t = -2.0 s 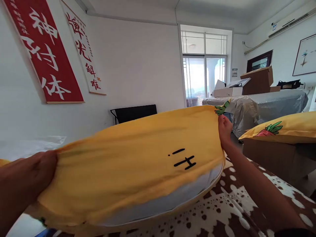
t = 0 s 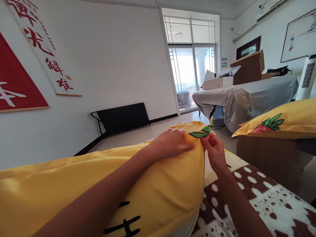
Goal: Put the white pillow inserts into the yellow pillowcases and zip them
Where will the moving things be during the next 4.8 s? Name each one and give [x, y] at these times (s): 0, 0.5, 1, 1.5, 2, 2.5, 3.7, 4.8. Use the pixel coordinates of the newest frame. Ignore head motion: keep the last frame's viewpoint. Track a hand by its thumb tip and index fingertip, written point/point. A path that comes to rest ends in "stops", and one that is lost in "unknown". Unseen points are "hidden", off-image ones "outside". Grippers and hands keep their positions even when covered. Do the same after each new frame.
yellow pillowcase with white pillow insert: [116, 191] [131, 204] [131, 213] [129, 219] [133, 219] [130, 220] [123, 220] [123, 215]
left hand: [192, 144]/[183, 144] [199, 125]/[193, 142] [175, 162]/[176, 167] [191, 159]/[190, 164] [188, 175]/[191, 176] [179, 150]/[179, 157] [196, 144]/[181, 157] [189, 149]/[182, 162]
right hand: [202, 138]/[205, 143] [201, 153]/[197, 143] [204, 147]/[203, 149] [205, 146]/[210, 161] [202, 159]/[202, 162] [200, 174]/[193, 168] [207, 143]/[204, 147] unknown

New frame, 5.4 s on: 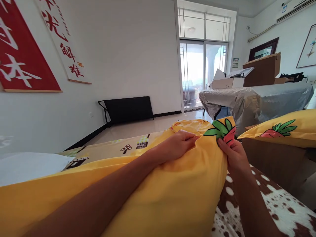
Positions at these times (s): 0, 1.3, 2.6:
yellow pillowcase with white pillow insert: [138, 194] [140, 194] [64, 220]
left hand: [202, 141]/[198, 153] [198, 133]/[191, 135] outside
right hand: [217, 140]/[212, 143] [225, 140]/[221, 140] [200, 146]/[201, 142]

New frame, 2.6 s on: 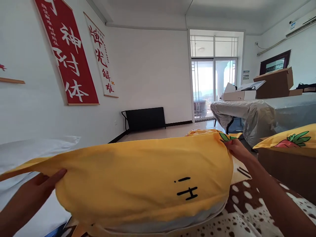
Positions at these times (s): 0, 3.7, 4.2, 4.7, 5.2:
yellow pillowcase with white pillow insert: [143, 181] [137, 187] [137, 183] [138, 181] [149, 179]
right hand: [220, 146]/[220, 144] [202, 140]/[202, 137] [210, 134]/[211, 130] [210, 132]/[217, 134] [227, 129]/[226, 132]

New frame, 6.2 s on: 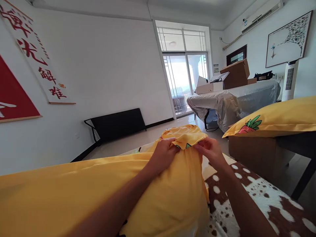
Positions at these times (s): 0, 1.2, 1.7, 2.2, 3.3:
yellow pillowcase with white pillow insert: [116, 194] [109, 196] [109, 201] [119, 197] [118, 197]
left hand: [181, 146]/[183, 150] [179, 137]/[175, 146] [178, 148]/[167, 157] [180, 139]/[166, 152] [150, 159]/[140, 168]
right hand: [194, 146]/[193, 146] [193, 148]/[193, 136] [196, 147]/[191, 141] [200, 145]/[195, 138] [199, 142]/[196, 139]

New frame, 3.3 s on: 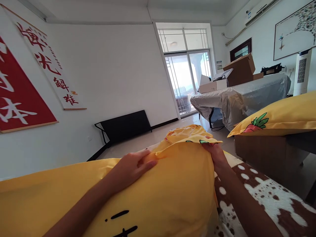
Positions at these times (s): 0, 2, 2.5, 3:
yellow pillowcase with white pillow insert: [126, 197] [54, 188] [41, 205] [105, 121]
right hand: [201, 144]/[199, 140] [165, 121]/[167, 123] [179, 142]/[177, 144] outside

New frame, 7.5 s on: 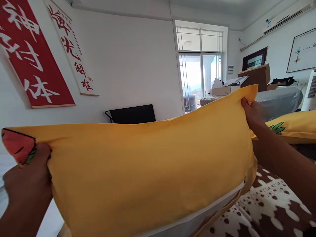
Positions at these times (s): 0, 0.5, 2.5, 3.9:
yellow pillowcase with white pillow insert: [151, 171] [151, 180] [174, 207] [159, 173]
right hand: [243, 98]/[239, 105] [225, 111]/[225, 117] [196, 167]/[202, 173] [200, 177]/[201, 161]

